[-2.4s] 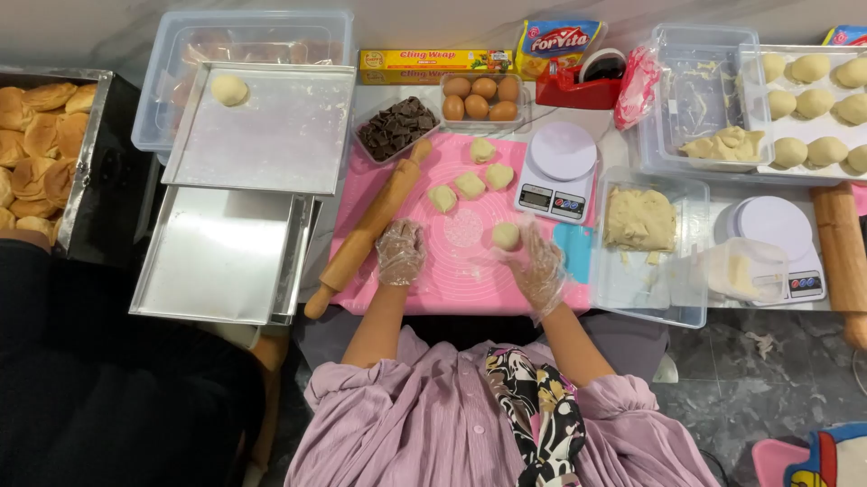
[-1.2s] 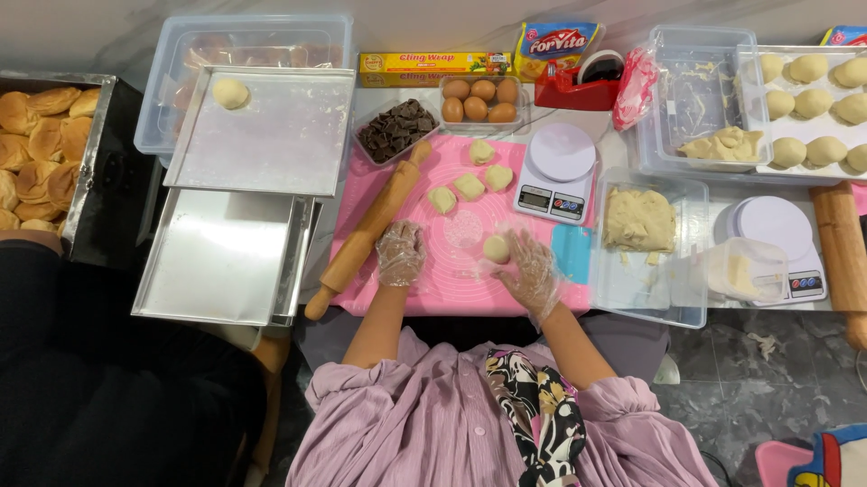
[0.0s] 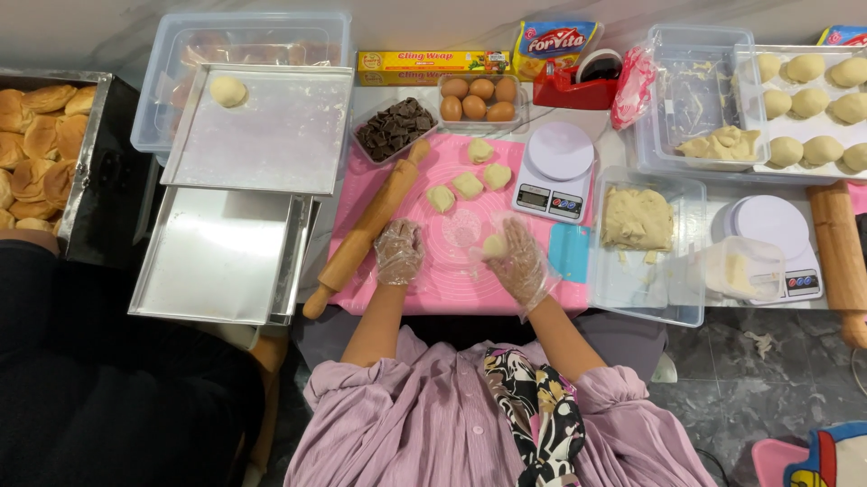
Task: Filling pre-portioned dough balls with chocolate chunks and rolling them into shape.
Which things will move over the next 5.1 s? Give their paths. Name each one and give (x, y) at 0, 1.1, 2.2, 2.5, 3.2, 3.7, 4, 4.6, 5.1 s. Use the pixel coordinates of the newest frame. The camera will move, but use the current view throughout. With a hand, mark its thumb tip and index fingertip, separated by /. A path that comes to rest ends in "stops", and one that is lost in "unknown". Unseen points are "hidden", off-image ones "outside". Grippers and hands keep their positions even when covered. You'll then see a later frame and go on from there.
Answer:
pale dough ball: (496, 246) hidden hidden hidden (512, 251) (513, 249) (513, 248) (493, 266) (516, 250)
right hand: (483, 255)/(504, 223) (502, 238)/(520, 232) (495, 243)/(502, 230) (501, 233)/(519, 226) (497, 252)/(510, 235) (487, 253)/(495, 243) (500, 241)/(511, 233) (479, 276)/(484, 255) (497, 247)/(516, 226)

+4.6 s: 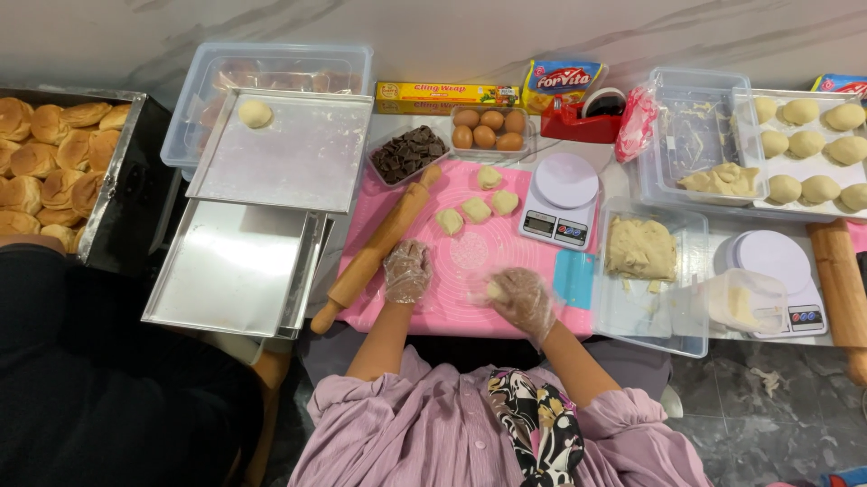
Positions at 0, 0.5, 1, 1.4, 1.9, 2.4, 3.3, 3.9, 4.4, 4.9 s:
pale dough ball: (497, 289) (520, 274) (518, 271) (517, 268) (523, 271) (516, 270) (513, 269) (516, 270) (509, 274) (510, 274)
right hand: (483, 298)/(489, 278) (502, 270)/(521, 251) (475, 281)/(487, 257) (495, 269)/(512, 235) (529, 272)/(539, 258) (497, 291)/(510, 258) (499, 281)/(518, 248) (496, 266)/(518, 246) (491, 286)/(495, 247) (495, 281)/(498, 245)

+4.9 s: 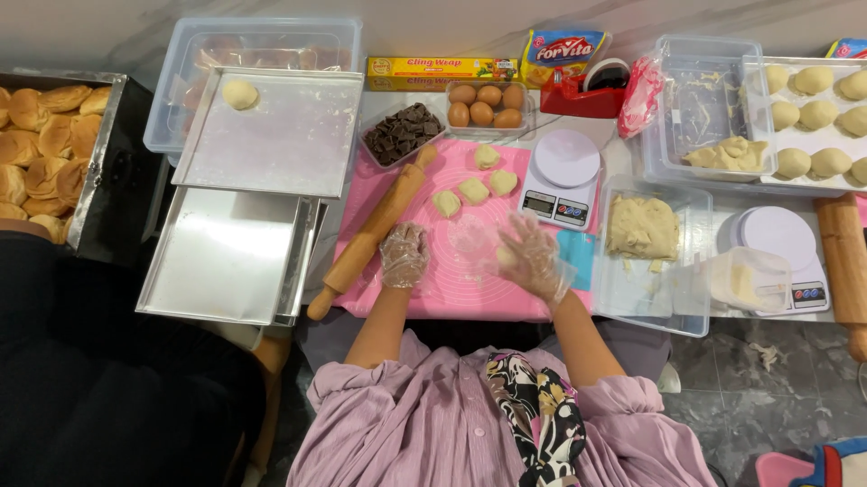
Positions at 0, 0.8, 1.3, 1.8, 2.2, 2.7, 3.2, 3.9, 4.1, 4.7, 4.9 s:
right hand: (492, 262)/(495, 226) (496, 273)/(516, 239) (488, 264)/(523, 227) (494, 259)/(514, 223) (494, 282)/(513, 239) (490, 272)/(505, 237) (531, 235)/(534, 222) (488, 263)/(509, 229) (481, 264)/(489, 234) (489, 249)/(500, 246) (468, 269)/(473, 262)

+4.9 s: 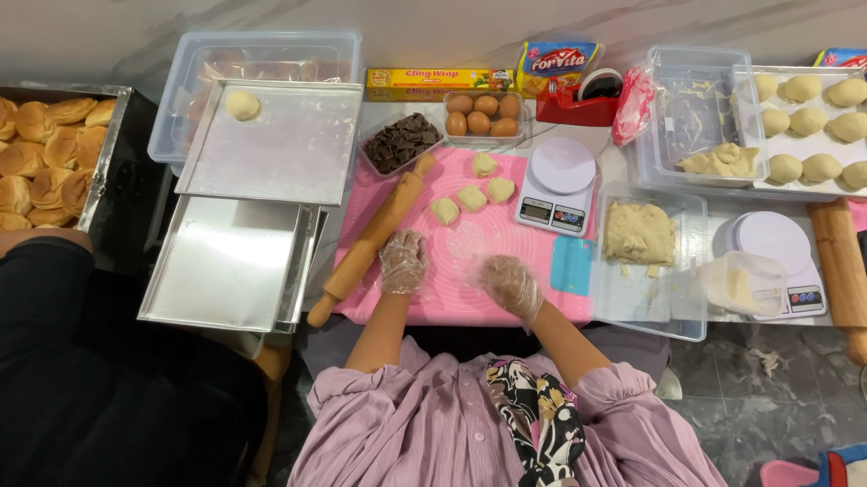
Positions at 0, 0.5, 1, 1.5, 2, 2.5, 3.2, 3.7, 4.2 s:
right hand: (469, 277)/(474, 269) (499, 247)/(513, 241) (480, 281)/(479, 270) (498, 265)/(519, 255) (507, 246)/(517, 235) (488, 254)/(491, 242) (504, 259)/(519, 243) (486, 260)/(496, 246) (473, 271)/(476, 261)

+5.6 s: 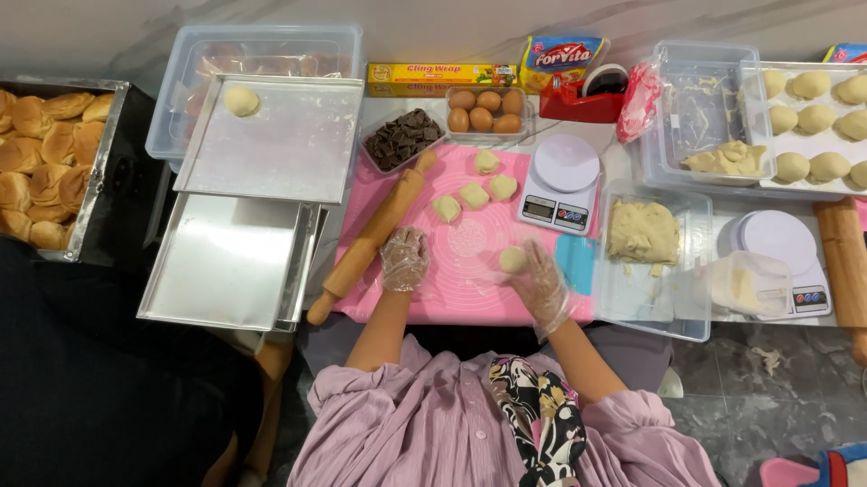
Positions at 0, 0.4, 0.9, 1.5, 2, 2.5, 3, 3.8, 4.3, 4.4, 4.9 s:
right hand: (496, 274)/(520, 240) (501, 263)/(521, 237) (495, 274)/(514, 241) (502, 269)/(535, 237) (499, 277)/(531, 246) (505, 267)/(504, 241) (480, 268)/(485, 242) (513, 246)/(519, 237) (479, 268)/(483, 259) (503, 262)/(509, 253) (507, 244)/(519, 240)

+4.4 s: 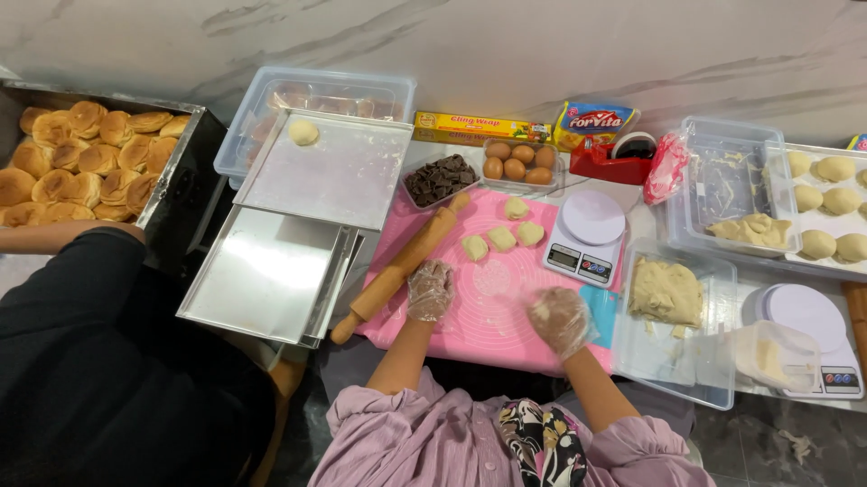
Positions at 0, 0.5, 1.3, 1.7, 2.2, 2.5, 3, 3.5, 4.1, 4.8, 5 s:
pale dough ball: (543, 311) hidden hidden (526, 307) (526, 317) (515, 319) hidden hidden (535, 311) hidden hidden
right hand: (523, 304)/(530, 296) (529, 287)/(541, 284) (514, 304)/(516, 296) (507, 303)/(512, 292) (510, 312)/(521, 310) (490, 320)/(502, 317) (531, 294)/(541, 295) (515, 297)/(522, 285) (521, 304)/(528, 300) (495, 324)/(502, 320) (516, 292)/(524, 285)

